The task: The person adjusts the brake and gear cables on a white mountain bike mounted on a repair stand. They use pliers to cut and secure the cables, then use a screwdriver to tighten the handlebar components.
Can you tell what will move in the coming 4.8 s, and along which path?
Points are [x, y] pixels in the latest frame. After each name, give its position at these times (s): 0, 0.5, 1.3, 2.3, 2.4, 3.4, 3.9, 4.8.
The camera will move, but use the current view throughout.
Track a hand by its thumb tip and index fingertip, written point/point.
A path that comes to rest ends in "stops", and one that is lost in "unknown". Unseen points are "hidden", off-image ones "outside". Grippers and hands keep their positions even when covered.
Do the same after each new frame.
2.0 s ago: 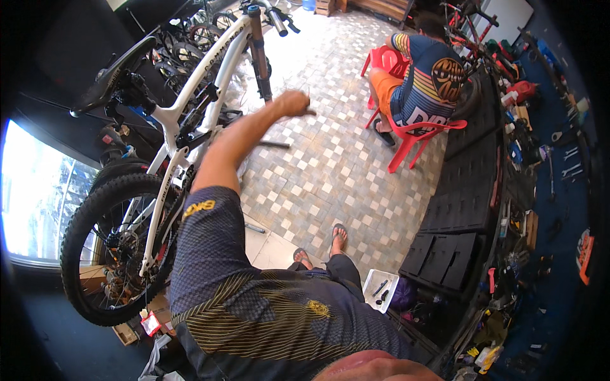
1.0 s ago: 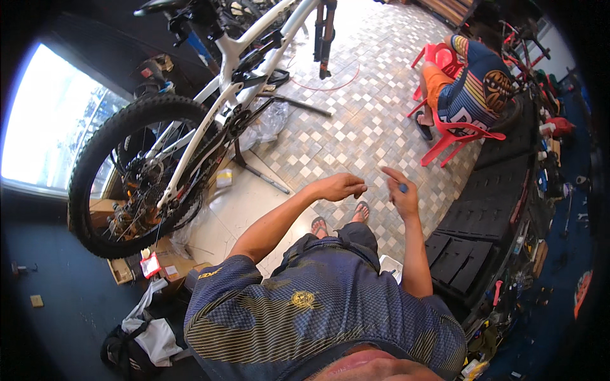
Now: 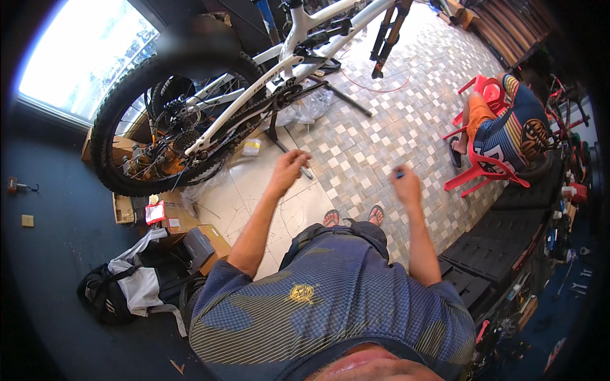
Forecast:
blue-handled screwdriver: [399, 174] [382, 174] [398, 174] [441, 164] [442, 163] [434, 180] [442, 208] [455, 99]
thin steel gear cable: [353, 162] [359, 168] [366, 168] [351, 139] [354, 139] hidden hidden [441, 73]
left hand: [305, 155]/[309, 158] [344, 164]/[343, 167] [350, 167]/[348, 169] [265, 122]/[273, 127] [273, 125]/[280, 129] [332, 173]/[325, 172] [366, 97]/[370, 109] [432, 51]/[435, 63]
right hand: [394, 173]/[397, 171] [370, 176]/[373, 177] [383, 169]/[389, 169] [434, 150]/[429, 152] [436, 148]/[430, 150] [425, 169]/[426, 165] [434, 202]/[434, 198] [445, 91]/[445, 84]

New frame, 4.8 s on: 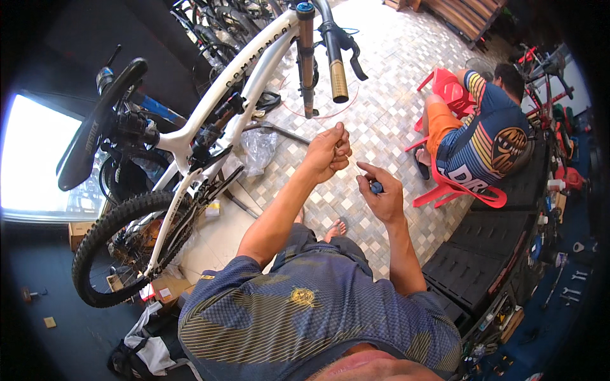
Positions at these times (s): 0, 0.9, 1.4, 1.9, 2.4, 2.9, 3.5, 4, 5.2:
blue-handled screwdriver: [376, 187] [370, 166] [365, 150] [366, 142] [360, 109] [354, 98] stops
thin steel gear cable: [355, 152] [376, 93] [385, 86] [389, 80] [390, 70] [384, 64] stops
mountain bike handlebar: [324, 14] outside [340, 1] [339, 1] [339, 1] outside stops
left hand: [339, 121]/[345, 137] [346, 13]/[355, 29] outside/[353, 25] outside/[354, 23] outside/[354, 27] outside/[348, 30] outside/[349, 26] stops
right hand: [361, 179]/[361, 167] [375, 141]/[386, 128] [371, 128]/[387, 117] [372, 120]/[388, 108] [373, 95]/[387, 87] [368, 85]/[378, 80] [371, 85]/[382, 79] [372, 85]/[384, 78] [369, 86]/[376, 82]

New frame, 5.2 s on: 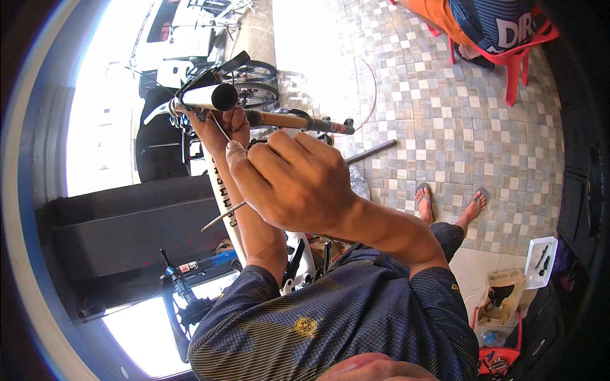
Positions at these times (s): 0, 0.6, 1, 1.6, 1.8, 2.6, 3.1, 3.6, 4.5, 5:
blue-handled screwdriver: [244, 203] [248, 196] [250, 197] [251, 189] [251, 190] [280, 166] [278, 181] [258, 182] [252, 202] [251, 197]
thin steel gear cable: [220, 128] [217, 129] [216, 126] [215, 123] [215, 123] [230, 115] [229, 118] [219, 117] [215, 130] [215, 133]
left hand: [178, 105]/[214, 94] [178, 114]/[219, 92] [176, 108]/[219, 91] [177, 113]/[219, 97] [178, 112]/[220, 97] [178, 108]/[216, 88] [181, 107]/[217, 88] [179, 105]/[218, 90] [176, 110]/[227, 92] [192, 111]/[221, 107]
right hand: [247, 163]/[245, 151] [245, 159]/[240, 142] [246, 159]/[240, 143] [243, 155]/[238, 136] [243, 155]/[239, 135] [268, 141]/[255, 122] [272, 143]/[258, 129] [255, 147]/[246, 131] [249, 163]/[240, 144] [245, 161]/[239, 144]

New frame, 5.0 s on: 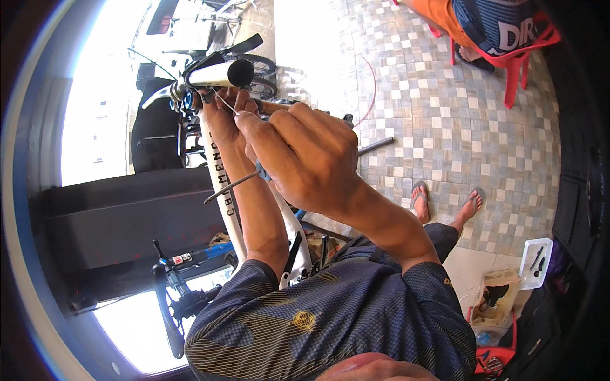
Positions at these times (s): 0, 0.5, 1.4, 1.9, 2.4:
blue-handled screwdriver: [259, 171] [267, 169] [263, 159] [253, 152] [237, 112]
left hand: [196, 91]/[226, 89] [205, 88]/[229, 81] [205, 87]/[228, 75] [203, 87]/[230, 69] [213, 87]/[230, 76]
right hand: [254, 134]/[250, 115] [266, 134]/[257, 119] [262, 130]/[252, 117] [254, 126]/[245, 108] [238, 102]/[223, 89]

